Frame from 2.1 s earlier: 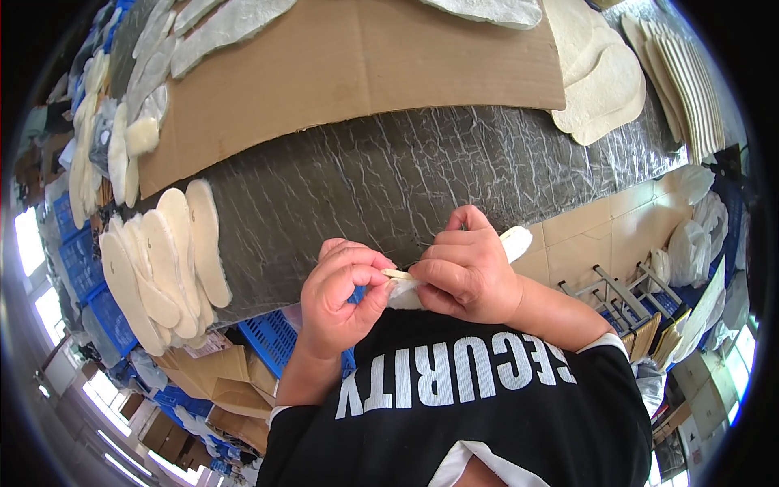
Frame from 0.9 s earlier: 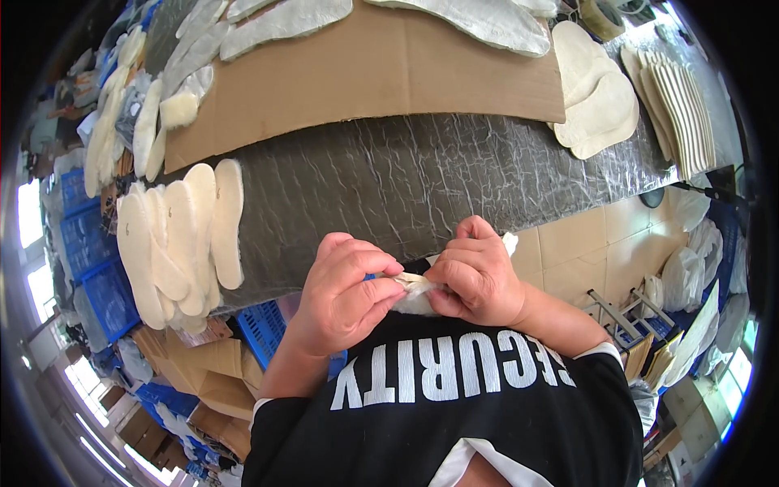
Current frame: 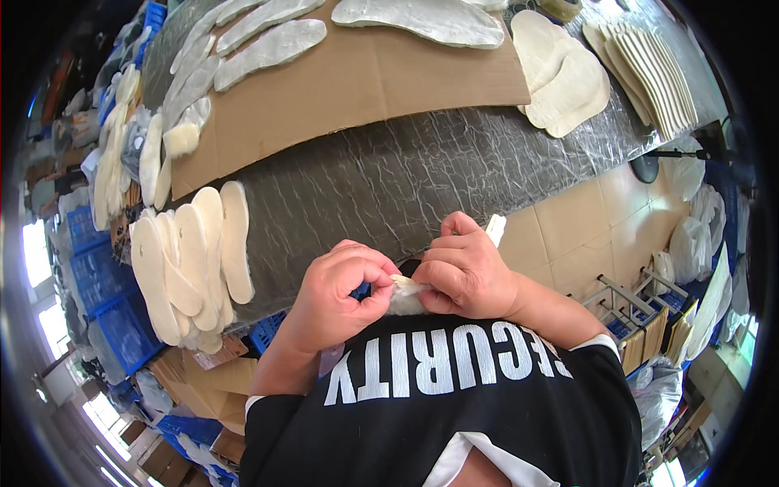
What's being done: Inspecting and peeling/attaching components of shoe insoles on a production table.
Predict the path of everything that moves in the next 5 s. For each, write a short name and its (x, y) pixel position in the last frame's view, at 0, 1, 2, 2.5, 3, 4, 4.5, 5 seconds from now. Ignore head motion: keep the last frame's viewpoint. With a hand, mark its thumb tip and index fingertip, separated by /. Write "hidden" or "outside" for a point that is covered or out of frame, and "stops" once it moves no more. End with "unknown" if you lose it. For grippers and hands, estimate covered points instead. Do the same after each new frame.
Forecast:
fleece-lined cream insole: (436, 275) (439, 274) (481, 251) (500, 232) (521, 182) (528, 212) (510, 201) (471, 205)
left hand: (386, 290)/(382, 285) (382, 284)/(393, 274) (429, 259)/(428, 234) (433, 253)/(437, 238) (487, 239)/(482, 224) (509, 270)/(502, 243) (463, 214)/(459, 198) (418, 222)/(438, 223)
right hand: (425, 291)/(426, 282) (424, 296)/(431, 270) (481, 261)/(486, 245) (518, 236)/(518, 204) (524, 192)/(502, 186) (519, 215)/(505, 193) (501, 238)/(500, 191) (479, 233)/(501, 191)

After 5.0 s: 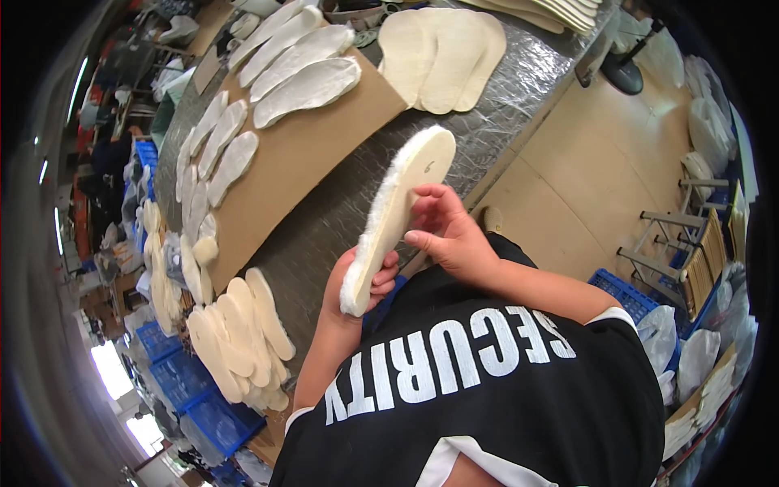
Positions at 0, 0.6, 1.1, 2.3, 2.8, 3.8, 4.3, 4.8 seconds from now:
fleece-lined cream insole: (392, 217) (368, 207) (336, 250) (208, 353) stops
cream felt insole marked 6: (450, 62) (450, 62) (450, 62) (450, 62) (450, 62) (396, 29) (384, 199) (382, 230)
left hand: (363, 249)/(382, 243) (372, 241)/(342, 215) (344, 273)/(310, 247) (192, 350)/(193, 348) (451, 115)/(432, 96) (383, 79)/(385, 66) (367, 257)/(361, 231) (390, 270)/(375, 260)
right hand: (409, 236)/(412, 191) (396, 230)/(376, 189) (421, 171)/(418, 139) (484, 122)/(485, 117) (462, 70)/(467, 59) (459, 106)/(457, 92) (471, 125)/(465, 109) (451, 181)/(442, 175)

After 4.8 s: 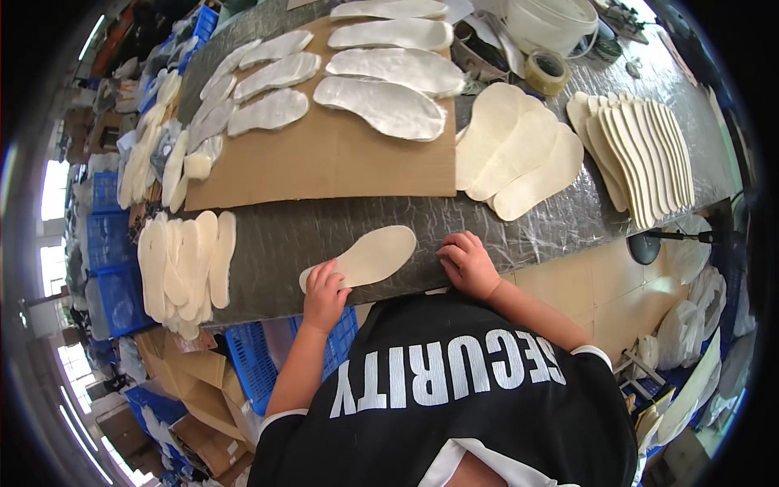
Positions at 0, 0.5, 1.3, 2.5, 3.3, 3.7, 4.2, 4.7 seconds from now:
cream felt insole marked 6: (362, 261) (351, 263) (351, 263) (356, 269) (344, 308) (326, 277) (283, 268) (342, 253)
white fleece insole layer: (380, 106) (380, 106) (368, 168) (325, 226) (337, 222) (337, 222) (353, 243) (412, 242)
left hand: (346, 293)/(340, 279) (332, 197)/(329, 195) (354, 187)/(337, 142) (330, 276)/(325, 257) (317, 323)/(330, 314) (319, 311)/(296, 278) (266, 305)/(269, 281) (327, 291)/(319, 239)
right hand: (443, 264)/(441, 256) (429, 240)/(432, 223) (435, 194)/(426, 185) (383, 243)/(376, 235) (396, 286)/(389, 262) (364, 259)/(365, 251) (377, 283)/(372, 273) (411, 290)/(415, 280)

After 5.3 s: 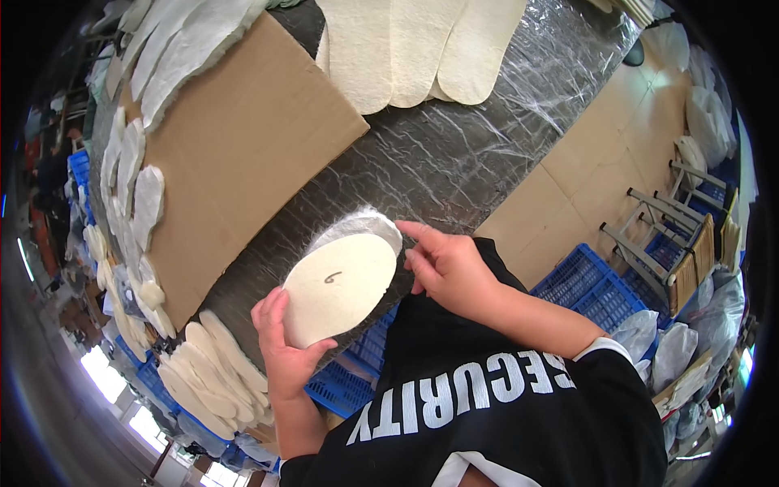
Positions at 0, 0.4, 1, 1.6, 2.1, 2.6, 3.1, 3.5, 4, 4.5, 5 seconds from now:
cream felt insole marked 6: (330, 292) (331, 281) (328, 274) (329, 269) (331, 267) (337, 267) (343, 273) (346, 271) (343, 274) (335, 288) (338, 278)
left hand: (337, 347)/(282, 292) (332, 329)/(290, 278) (330, 322)/(291, 276) (330, 317)/(295, 273) (328, 315)/(296, 270) (338, 314)/(305, 269) (356, 320)/(322, 272) (363, 322)/(327, 267) (366, 326)/(332, 265) (306, 325)/(294, 313) (309, 312)/(301, 308)
right hand: (409, 256)/(396, 226) (408, 264)/(392, 242) (404, 264)/(390, 243) (405, 270)/(391, 249) (393, 316)/(374, 288) (391, 320)/(386, 306) (393, 300)/(366, 257) (403, 295)/(366, 247) (386, 307)/(325, 253) (397, 300)/(334, 251) (364, 331)/(313, 304)

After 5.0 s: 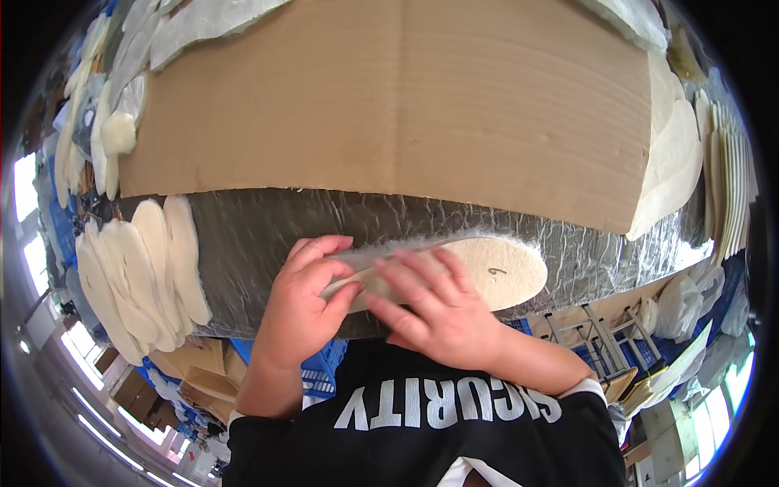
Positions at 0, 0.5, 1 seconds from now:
left hand: (351, 286)/(346, 276) (327, 272)/(332, 267) (346, 264)/(348, 263)
right hand: (402, 335)/(376, 287) (405, 310)/(372, 290) (419, 298)/(388, 270)

